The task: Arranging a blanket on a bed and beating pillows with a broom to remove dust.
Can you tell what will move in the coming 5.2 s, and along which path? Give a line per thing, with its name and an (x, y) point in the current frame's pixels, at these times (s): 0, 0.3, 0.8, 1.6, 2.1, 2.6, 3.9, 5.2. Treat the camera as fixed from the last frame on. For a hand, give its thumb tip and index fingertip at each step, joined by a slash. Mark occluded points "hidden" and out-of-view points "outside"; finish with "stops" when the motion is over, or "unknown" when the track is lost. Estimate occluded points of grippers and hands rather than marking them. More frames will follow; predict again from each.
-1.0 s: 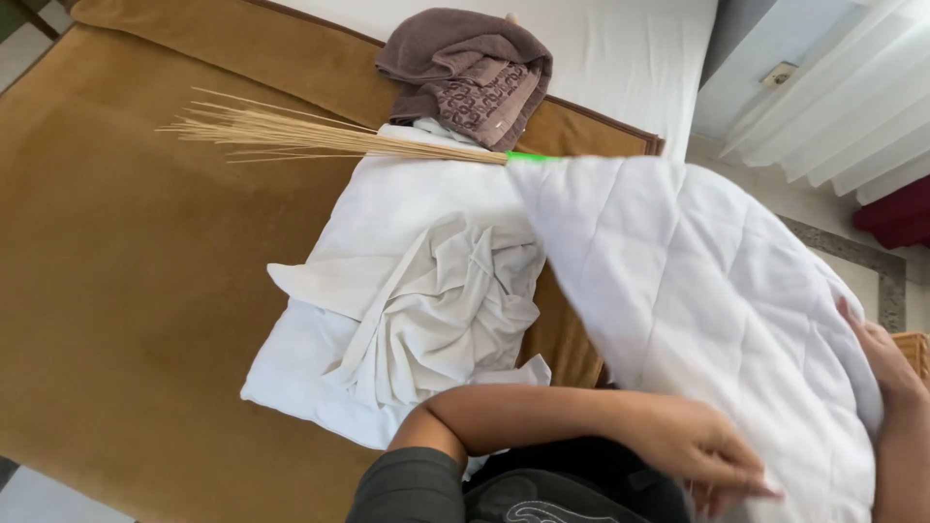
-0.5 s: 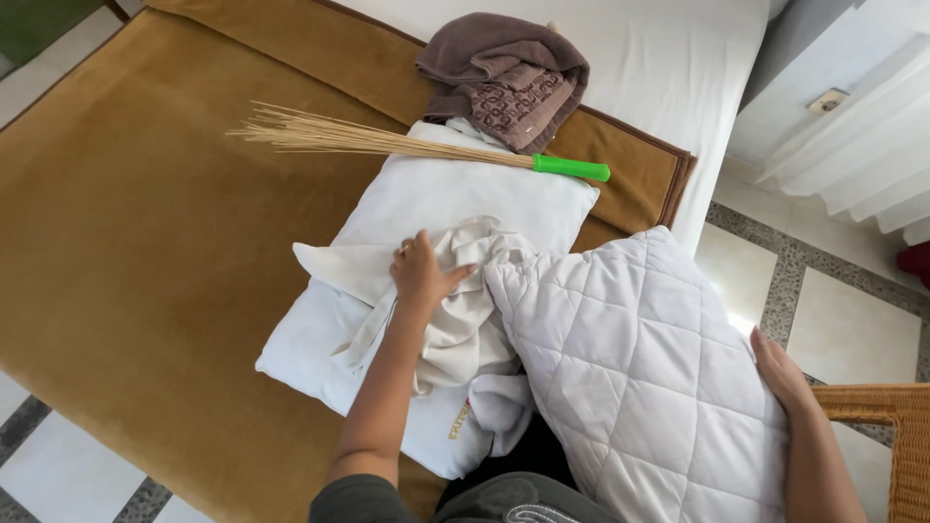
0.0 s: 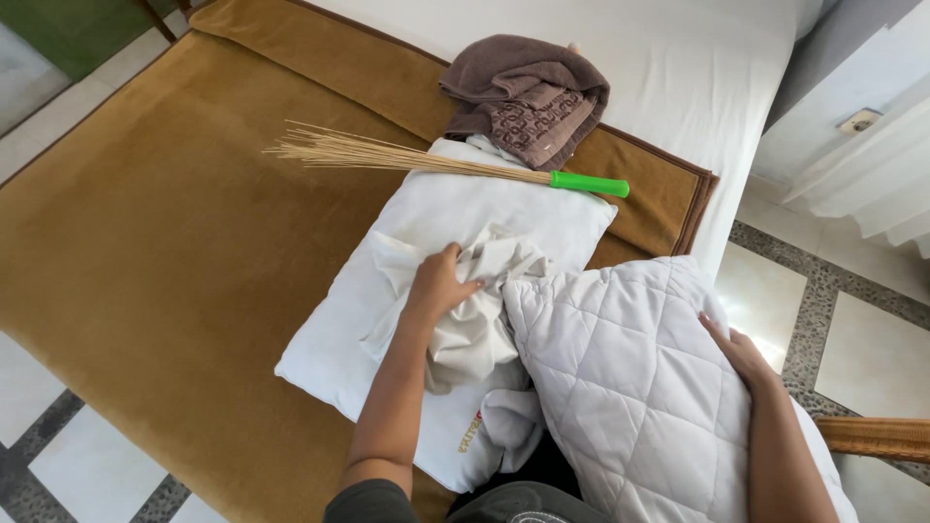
white quilted pillow: (661, 400) (636, 414) (668, 417) stops
off-white pillowcase: (462, 302) (501, 139) (565, 225) (676, 255) (683, 284) (652, 282) (601, 268) (604, 252)
left hand: (481, 284)/(458, 252) (515, 176)/(493, 143) (618, 230)/(614, 226) (561, 183)/(557, 182) (606, 233)/(608, 214) (569, 278)/(573, 252) (567, 337)/(576, 280) (585, 264)/(586, 265)
right hand: (703, 318)/(708, 333) (685, 366)/(680, 365) (632, 295)/(700, 245) (815, 294)/(818, 310) (818, 306)/(839, 279) (819, 352)/(819, 330) (647, 375)/(626, 328) (599, 326)/(589, 298)

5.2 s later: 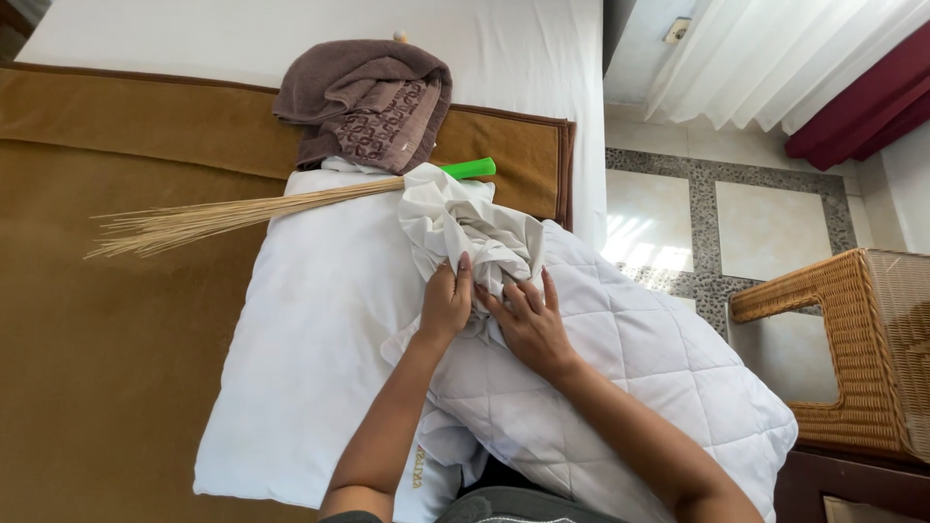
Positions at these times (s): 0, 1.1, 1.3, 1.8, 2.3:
off-white pillowcase: (477, 240) (530, 244) (532, 247) (531, 101) (474, 202)
left hand: (464, 257)/(470, 255) (387, 220)/(394, 197) (382, 211)/(396, 189) (324, 110)/(293, 60) (384, 279)/(386, 241)
right hand: (501, 310)/(480, 288) (674, 227)/(666, 223) (694, 219)/(694, 191) (763, 114)/(783, 102) (565, 251)/(586, 258)

